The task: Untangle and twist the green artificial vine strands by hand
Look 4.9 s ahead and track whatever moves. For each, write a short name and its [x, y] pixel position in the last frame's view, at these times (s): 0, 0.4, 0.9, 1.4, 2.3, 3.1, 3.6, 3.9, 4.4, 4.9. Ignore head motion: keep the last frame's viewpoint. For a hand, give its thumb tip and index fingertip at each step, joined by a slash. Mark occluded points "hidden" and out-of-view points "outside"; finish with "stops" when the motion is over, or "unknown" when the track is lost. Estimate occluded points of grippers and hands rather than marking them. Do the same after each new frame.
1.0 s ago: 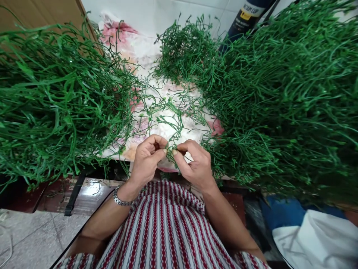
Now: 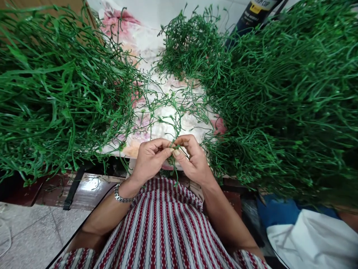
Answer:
green artificial vine sprig: [175, 147] [176, 147] [179, 144] [178, 144] [180, 147] [179, 141] [181, 148] [183, 146] [179, 147] [179, 148]
left hand: [174, 148]/[174, 148] [169, 147]/[171, 150] [173, 148]/[174, 154] [177, 149]/[175, 156] [180, 156]/[174, 162] [175, 142]/[175, 145] [186, 139]/[183, 138] [180, 143]/[179, 140] [174, 148]/[173, 148] [177, 150]/[168, 154]
right hand: [176, 150]/[175, 143] [173, 152]/[175, 152] [178, 150]/[178, 152] [175, 151]/[182, 159] [179, 156]/[185, 166] [196, 144]/[190, 151] [176, 150]/[177, 149] [179, 150]/[183, 151] [176, 153]/[175, 148] [177, 153]/[177, 152]

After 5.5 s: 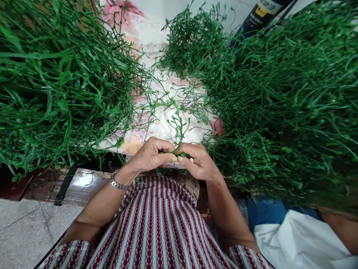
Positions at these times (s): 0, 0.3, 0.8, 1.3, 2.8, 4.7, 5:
green artificial vine sprig: [177, 148] [176, 149] [175, 150] [178, 141] [180, 145] [185, 135] [185, 137]
left hand: [179, 158]/[165, 161] [180, 160]/[167, 163] [172, 156]/[165, 160] [180, 141]/[171, 148] [177, 134]/[171, 139] [175, 142]/[175, 148] [178, 143]/[179, 141]
right hand: [177, 158]/[178, 161] [177, 154]/[180, 160] [180, 155]/[180, 162] [178, 143]/[176, 145] [183, 151]/[179, 146] [185, 138]/[183, 134] [183, 139]/[184, 140]

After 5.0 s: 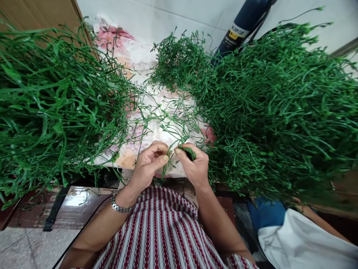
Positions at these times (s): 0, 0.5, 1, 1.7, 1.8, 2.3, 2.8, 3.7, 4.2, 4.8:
green artificial vine sprig: [177, 148] [172, 150] [173, 152] [172, 151] [172, 151] [171, 153] [173, 152] [175, 154] [176, 152] [172, 151]
left hand: [170, 154]/[171, 152] [171, 146]/[166, 150] [172, 147]/[168, 150] [170, 147]/[165, 149] [169, 146]/[165, 148] [170, 148]/[165, 150] [172, 150]/[165, 156] [172, 148]/[169, 156] [172, 148]/[172, 151] [170, 146]/[166, 151]
right hand: [175, 150]/[176, 150] [172, 154]/[170, 154] [167, 156]/[168, 155] [170, 154]/[171, 157] [169, 155]/[170, 160] [166, 157]/[166, 158] [169, 157]/[171, 145] [171, 157]/[171, 150] [171, 153]/[173, 153] [168, 153]/[166, 161]

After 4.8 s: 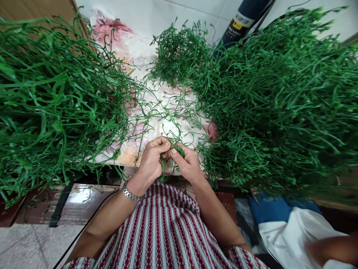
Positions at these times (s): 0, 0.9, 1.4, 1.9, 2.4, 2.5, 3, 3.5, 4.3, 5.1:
green artificial vine sprig: [175, 148] [187, 145] [176, 147] [177, 151] [178, 153] [178, 152] [176, 155] [180, 154] [171, 147] [176, 137]
left hand: [173, 143]/[168, 148] [169, 143]/[164, 151] [167, 147]/[169, 149] [165, 149]/[170, 148] [168, 151]/[170, 153] [168, 150]/[169, 154] [165, 150]/[170, 152] [165, 150]/[172, 149] [164, 153]/[168, 156] [164, 150]/[168, 152]
right hand: [171, 150]/[168, 158] [187, 147]/[185, 138] [174, 150]/[171, 142] [172, 153]/[172, 141] [172, 154]/[170, 149] [173, 152]/[173, 149] [175, 154]/[174, 152] [174, 153]/[176, 151] [176, 146]/[172, 146] [175, 138]/[173, 136]

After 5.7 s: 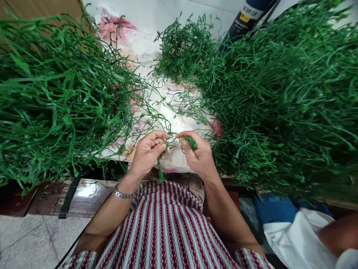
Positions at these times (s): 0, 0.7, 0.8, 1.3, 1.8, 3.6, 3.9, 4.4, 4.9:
green artificial vine sprig: [188, 141] [179, 146] [179, 147] [179, 152] [177, 152] [213, 143] [210, 144] [222, 149] [234, 150]
thin green vine strand: hidden hidden hidden hidden hidden [184, 130] [195, 132] [192, 138] [184, 133]
left hand: [170, 142]/[169, 138] [168, 143]/[171, 144] [169, 143]/[170, 143] [174, 147]/[169, 147] [170, 151]/[165, 157] [142, 142]/[145, 117] [187, 131]/[194, 133] [181, 133]/[181, 138] [166, 128]/[168, 134]
right hand: [182, 141]/[177, 138] [171, 147]/[170, 147] [170, 148]/[170, 145] [170, 155]/[171, 154] [172, 153]/[176, 156] [228, 127]/[220, 135] [225, 128]/[216, 137] [249, 126]/[233, 137] [257, 134]/[240, 141]

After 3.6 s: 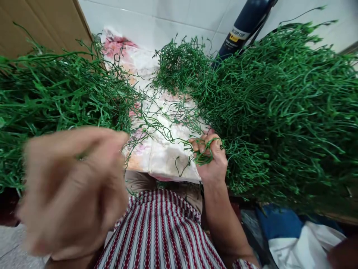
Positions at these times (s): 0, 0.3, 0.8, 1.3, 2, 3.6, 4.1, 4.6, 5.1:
green artificial vine sprig: [202, 152] [201, 154] [211, 159] [220, 160] [190, 170] hidden hidden hidden hidden
thin green vine strand: [176, 140] [186, 142] [183, 147] [177, 142] [165, 130] [178, 156] [159, 170] hidden hidden
tangled green vine clump: hidden hidden hidden hidden hidden hidden [137, 122] [140, 111] outside
left hand: [132, 153]/[132, 131] [180, 141]/[186, 142] [174, 142]/[174, 147] [160, 137]/[162, 143] [154, 133]/[155, 136] [165, 150]/[169, 151] [152, 159]/[163, 152] [95, 142]/[94, 123] [87, 133]/[88, 120]
right hand: [216, 138]/[209, 145] [213, 139]/[205, 147] [233, 137]/[220, 147] [239, 146]/[226, 152] [183, 166]/[186, 167] unknown

